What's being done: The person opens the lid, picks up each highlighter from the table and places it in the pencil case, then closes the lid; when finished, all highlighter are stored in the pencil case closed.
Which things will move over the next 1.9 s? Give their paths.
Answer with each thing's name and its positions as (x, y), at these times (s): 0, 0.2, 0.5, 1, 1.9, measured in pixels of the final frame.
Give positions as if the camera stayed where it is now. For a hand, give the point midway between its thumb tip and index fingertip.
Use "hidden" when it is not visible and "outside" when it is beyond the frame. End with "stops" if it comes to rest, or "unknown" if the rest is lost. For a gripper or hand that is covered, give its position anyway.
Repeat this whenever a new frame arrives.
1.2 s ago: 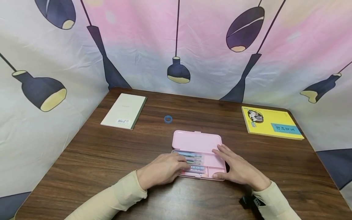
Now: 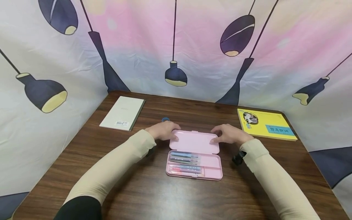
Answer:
pink pencil case: (195, 154) (195, 154) (195, 154) (195, 159) (196, 164)
left hand: (175, 134) (176, 134) (176, 132) (176, 144) (177, 169)
right hand: (207, 138) (207, 140) (210, 139) (213, 150) (203, 172)

